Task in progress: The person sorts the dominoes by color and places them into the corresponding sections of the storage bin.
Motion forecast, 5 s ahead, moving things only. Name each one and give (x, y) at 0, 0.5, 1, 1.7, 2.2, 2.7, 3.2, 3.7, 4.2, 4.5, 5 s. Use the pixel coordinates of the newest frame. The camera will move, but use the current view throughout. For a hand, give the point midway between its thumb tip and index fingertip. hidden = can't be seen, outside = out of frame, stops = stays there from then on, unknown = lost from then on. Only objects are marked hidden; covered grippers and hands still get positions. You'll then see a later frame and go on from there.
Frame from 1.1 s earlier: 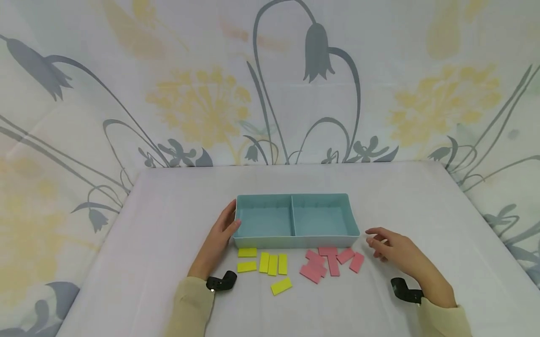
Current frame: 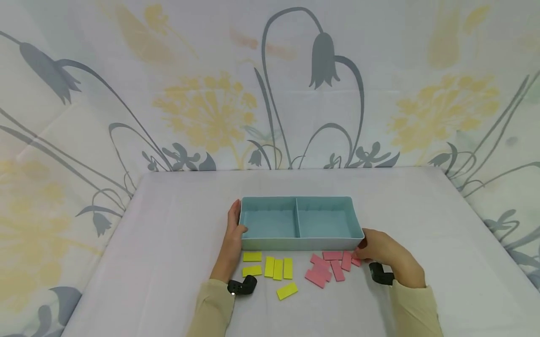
pink domino: (357, 259) (357, 257) (359, 256) (364, 246) (366, 239) (366, 242) (369, 233) (375, 226) (383, 219) (388, 215) (381, 211)
right hand: (356, 248) (355, 250) (356, 249) (364, 238) (368, 231) (367, 233) (370, 230) (375, 224) (387, 215) (393, 213) (388, 208)

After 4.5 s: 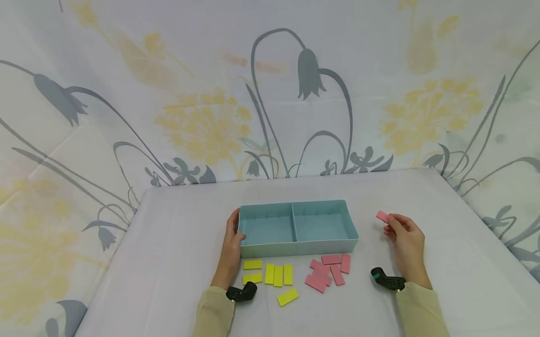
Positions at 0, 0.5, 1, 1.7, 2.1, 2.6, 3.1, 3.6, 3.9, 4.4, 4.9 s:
pink domino: (384, 217) (376, 213) (364, 213) (353, 218) (349, 218) (345, 221) (340, 226) (339, 232) stops
right hand: (389, 214) (383, 210) (370, 210) (358, 213) (355, 214) (351, 216) (344, 218) (341, 224) (340, 227) stops

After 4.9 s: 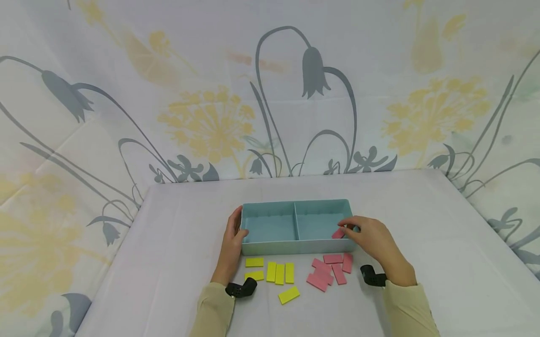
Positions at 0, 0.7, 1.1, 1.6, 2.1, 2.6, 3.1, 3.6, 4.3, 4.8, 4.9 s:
right hand: (342, 228) (342, 228) (342, 227) (343, 226) (349, 218) (363, 214) (362, 227) (359, 239) (360, 248) (349, 257) (347, 258)

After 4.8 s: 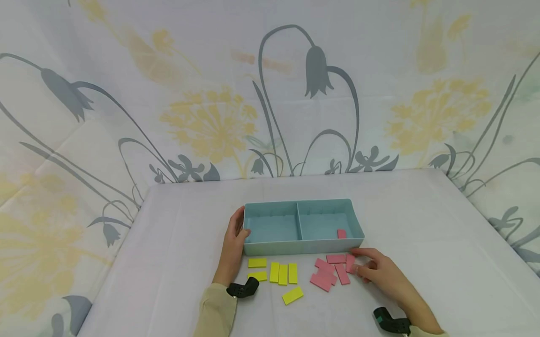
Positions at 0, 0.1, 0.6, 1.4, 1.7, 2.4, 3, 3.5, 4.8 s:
pink domino: (350, 263) (350, 263) (350, 266) (350, 274) (350, 275) (350, 272) (349, 271) (349, 271) (354, 268)
right hand: (352, 257) (350, 258) (344, 265) (343, 270) (345, 271) (348, 267) (346, 268) (345, 266) (351, 260)

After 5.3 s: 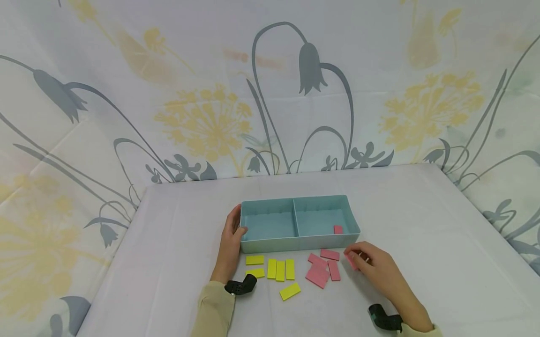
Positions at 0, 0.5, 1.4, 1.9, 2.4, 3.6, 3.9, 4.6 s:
pink domino: (351, 259) (351, 254) (352, 243) (352, 238) (355, 232) (353, 223) (354, 216) (343, 208)
right hand: (349, 253) (348, 247) (352, 240) (353, 242) (357, 238) (355, 230) (357, 223) (346, 215)

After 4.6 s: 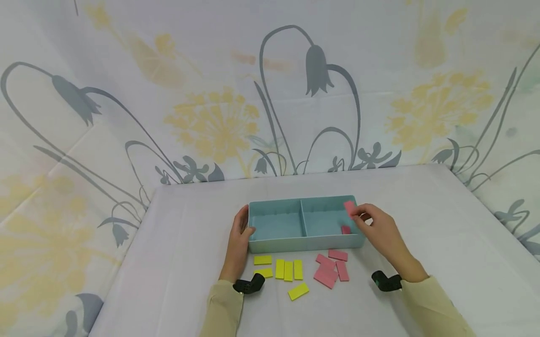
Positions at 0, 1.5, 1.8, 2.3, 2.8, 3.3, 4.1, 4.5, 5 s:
pink domino: (351, 209) (339, 216) (339, 215) hidden hidden hidden (343, 220) stops
right hand: (354, 215) (339, 219) (338, 219) (347, 225) (350, 227) (348, 225) (344, 215) (351, 209) (358, 218)

